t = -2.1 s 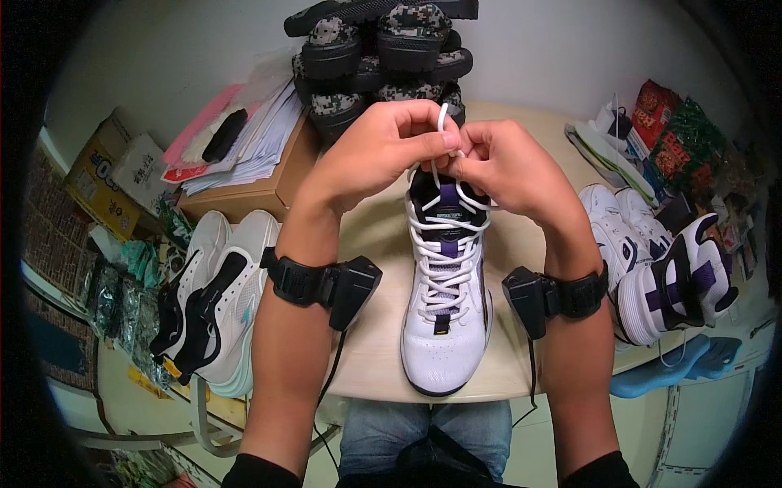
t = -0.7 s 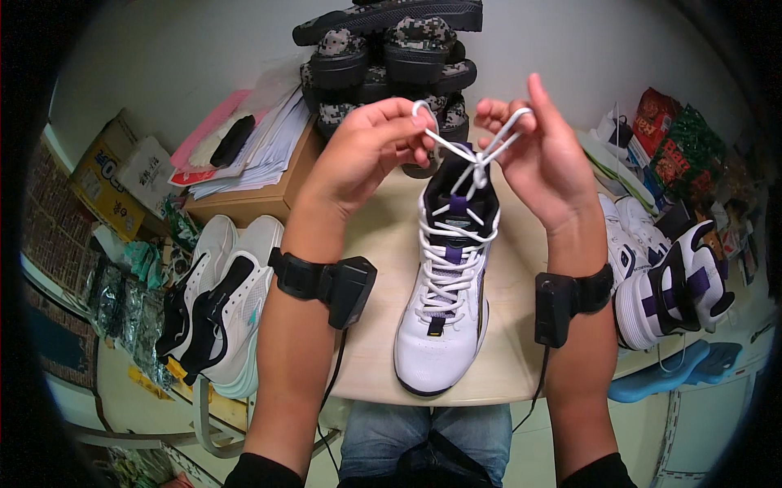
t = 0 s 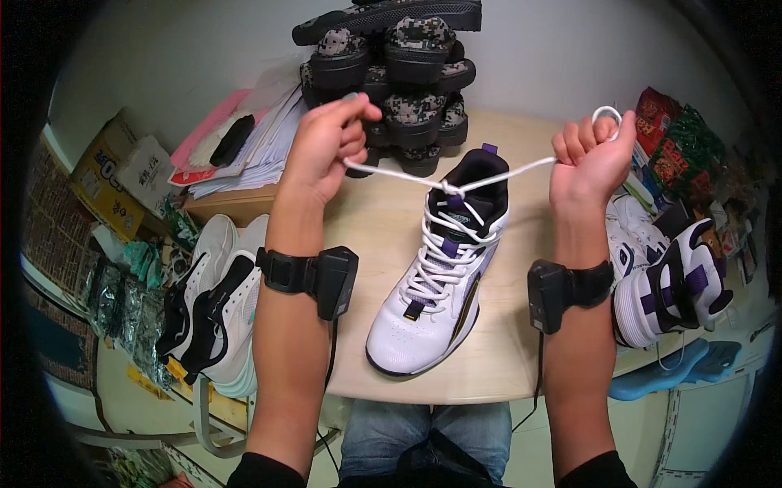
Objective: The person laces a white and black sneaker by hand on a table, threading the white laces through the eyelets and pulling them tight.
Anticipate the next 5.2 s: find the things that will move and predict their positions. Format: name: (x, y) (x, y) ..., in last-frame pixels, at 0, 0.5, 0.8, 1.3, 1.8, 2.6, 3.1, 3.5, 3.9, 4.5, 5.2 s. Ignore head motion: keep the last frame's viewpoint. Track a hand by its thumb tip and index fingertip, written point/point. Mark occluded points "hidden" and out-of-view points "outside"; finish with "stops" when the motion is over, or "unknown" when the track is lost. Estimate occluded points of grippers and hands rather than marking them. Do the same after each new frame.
white shoelace: (452, 207) (449, 233) (449, 225) (441, 226) (445, 226) (446, 226) (445, 226) (445, 225) (443, 225) (438, 216) (438, 217)
left hand: (352, 84)/(368, 103) (445, 164)/(446, 153) (445, 187)/(442, 178) (430, 195)/(427, 192) (436, 202)/(437, 196) (446, 192)/(442, 189) (436, 183)/(417, 186) (423, 187)/(418, 185) (413, 182)/(403, 192) (426, 152)/(412, 159) (417, 168)/(418, 182)
right hand: (628, 110)/(605, 133) (518, 128)/(529, 131) (488, 160)/(485, 146) (465, 182)/(451, 168) (460, 196)/(459, 185) (463, 185)/(473, 186) (463, 177)/(467, 175) (469, 169)/(480, 167) (493, 199)/(496, 219) (447, 168)/(446, 163) (434, 174)/(429, 160)

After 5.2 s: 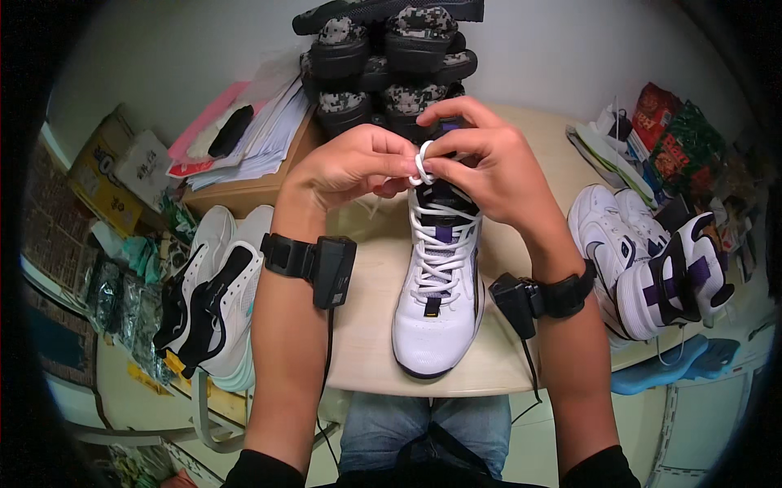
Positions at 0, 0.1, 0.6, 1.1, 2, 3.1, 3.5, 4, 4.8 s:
white, black and purple sneaker: (439, 264) (439, 264) (439, 264) (439, 264) (439, 264) (450, 259) (451, 255) (456, 247) (458, 248)
white shoelace: (437, 207) (431, 205) (433, 204) (437, 211) (437, 216) (474, 243) stops
left hand: (416, 158)/(417, 172) (408, 174)/(402, 184) (375, 187)/(353, 188) (356, 166)/(346, 144) (341, 182)/(326, 163) (457, 323)/(415, 225) (438, 309)/(423, 227) (446, 281)/(427, 235) (434, 278)/(433, 244)
right hand: (433, 164)/(428, 150) (458, 152)/(464, 147) (465, 138)/(483, 159) (508, 153)/(502, 159) (549, 144)/(527, 157) (448, 166)/(445, 179) (457, 150)/(452, 161) (466, 154)/(466, 165) (467, 151)/(465, 163)

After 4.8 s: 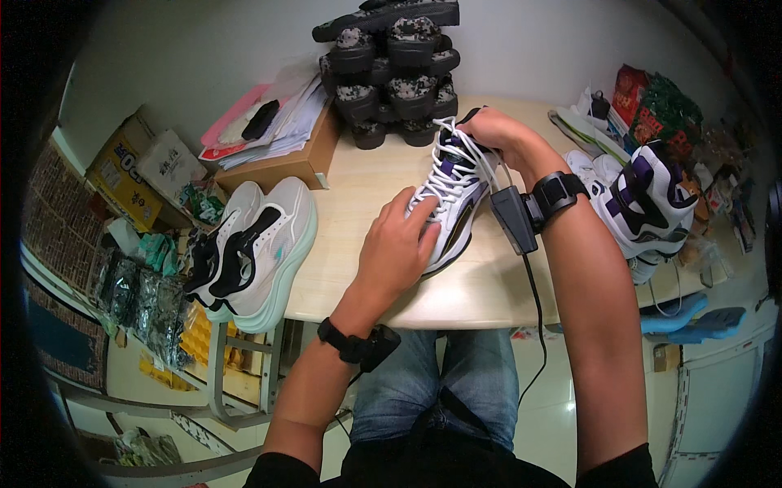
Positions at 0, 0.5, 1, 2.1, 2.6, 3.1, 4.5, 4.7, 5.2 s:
white, black and purple sneaker: (452, 198) (453, 198) (455, 196) (467, 188) (503, 200) (496, 114) (500, 95) stops
white, black and purple sneaker: (648, 205) (648, 205) (648, 205) (648, 205) (648, 205) (648, 205) (534, 251) (460, 203) (457, 198)
left hand: (434, 225)/(432, 196) (434, 224)/(430, 197) (434, 221)/(432, 188) (406, 206)/(410, 158) (452, 171)/(481, 148) (476, 187)/(493, 155) (397, 142)/(453, 156) (337, 156)/(362, 148) (391, 201)/(400, 191)
right hand: (457, 127)/(456, 139) (457, 128)/(456, 138) (462, 128)/(460, 138) (492, 144)/(495, 149) (522, 229)/(547, 179) (508, 135)/(524, 103) (625, 295)/(626, 186) (539, 210)/(538, 156) (518, 170)/(520, 154)

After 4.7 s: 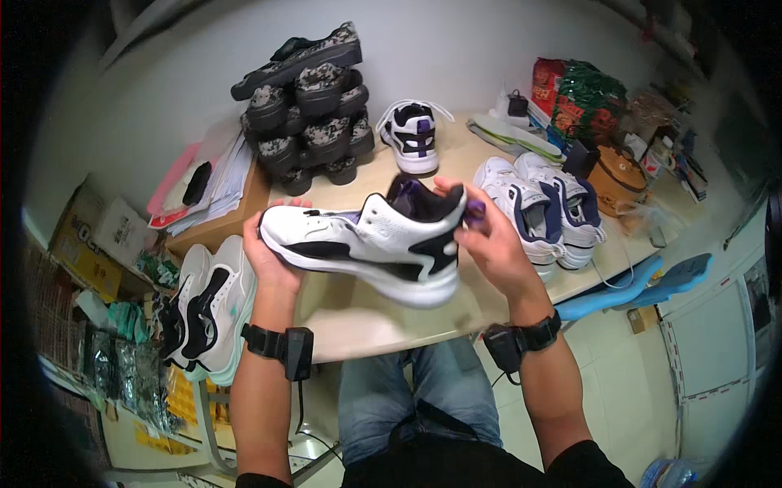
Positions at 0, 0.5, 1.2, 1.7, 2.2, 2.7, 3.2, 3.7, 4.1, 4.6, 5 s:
white, black and purple sneaker: (373, 242) (379, 233) (381, 233) (396, 238) (401, 220) (399, 228) (401, 231) (398, 232) (388, 242) (379, 243) (379, 243)
white shoelace: hidden hidden (386, 202) (402, 153) (415, 117) (423, 138) (429, 140) (432, 146) (416, 145) (391, 123) (336, 143)
left hand: (267, 211)/(288, 200) (324, 242)/(331, 230) (388, 243)/(390, 198) (390, 254)/(392, 212) (399, 200)/(380, 165) (392, 193)/(382, 161) (392, 189)/(382, 156) (385, 188)/(386, 159) (379, 178)/(349, 145) (331, 129)/(344, 117) (250, 136)/(263, 124)
right hand: (453, 229)/(447, 177) (432, 193)/(432, 177) (413, 218)/(398, 209) (406, 208)/(398, 202) (428, 109)/(424, 104) (418, 128)/(413, 140) (438, 122)/(424, 133) (448, 128)/(432, 135) (426, 119)/(407, 125) (409, 115)/(409, 88) (432, 128)/(419, 115)

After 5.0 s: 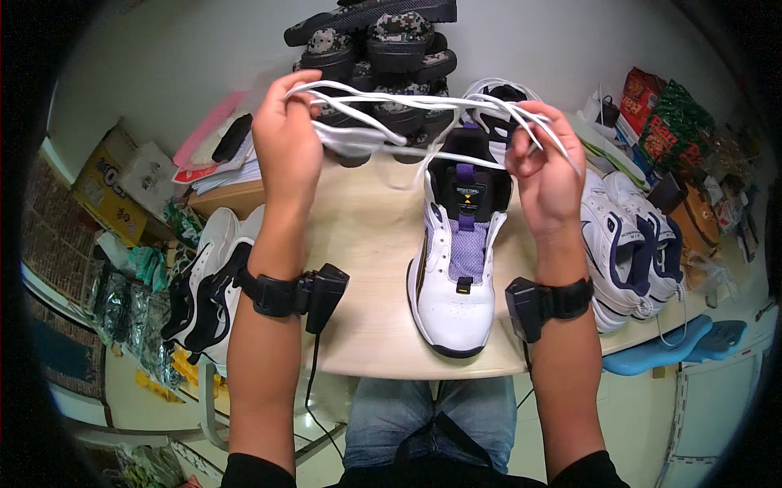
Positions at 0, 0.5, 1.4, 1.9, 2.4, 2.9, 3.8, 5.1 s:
white shoelace: (415, 112) (426, 160) (390, 185) (365, 191) (378, 177) (413, 179) (380, 190) (474, 172)
left hand: (301, 86)/(320, 73) (326, 166)/(337, 160) (336, 146)/(365, 164) (324, 146)/(348, 151) (315, 154)/(328, 155) (343, 162)/(352, 157) (339, 157)/(339, 146) (437, 183)/(445, 180)
right hand: (539, 120)/(526, 100) (586, 146)/(583, 122) (495, 160)/(488, 143) (388, 201)/(376, 189) (378, 169)/(390, 172) (569, 80)/(555, 78) (480, 180)/(492, 130) (548, 166)/(538, 190)

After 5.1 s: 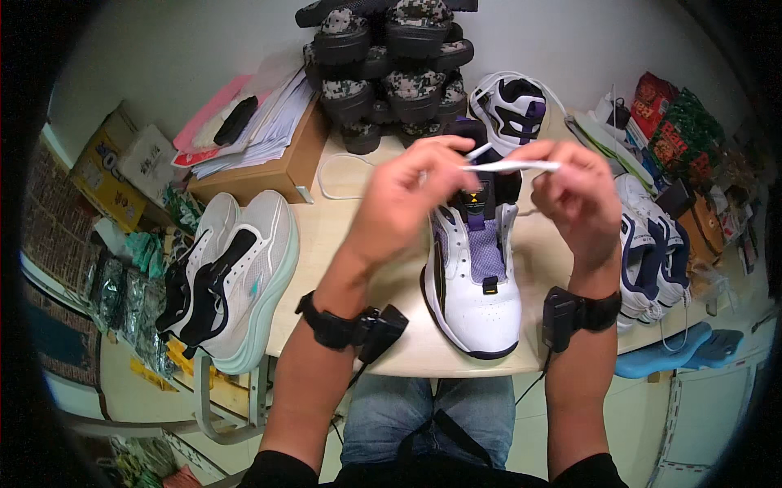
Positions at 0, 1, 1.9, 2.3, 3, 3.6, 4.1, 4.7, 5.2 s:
white, black and purple sneaker: (477, 250) (477, 250) (477, 250) (477, 250) (471, 239) (465, 248) (465, 251) (472, 271) (472, 271)
white shoelace: (495, 165) (392, 153) (367, 148) (408, 120) (410, 144) (392, 109) (387, 198) (511, 196) (426, 145)
left hand: (457, 174)/(464, 171) (346, 128)/(356, 128) (300, 122)/(319, 116) (269, 130)/(282, 125) (403, 161)/(403, 148) (366, 116)/(390, 110) (396, 148)/(393, 132) (502, 220)/(494, 211) (353, 126)/(366, 151)
right hand: (570, 164)/(559, 187) (490, 156)/(485, 135) (424, 129)/(435, 142) (552, 41)/(539, 42) (482, 141)/(475, 140) (482, 156)/(459, 148) (484, 159)/(466, 152) (617, 122)/(536, 64) (567, 137)/(548, 115)

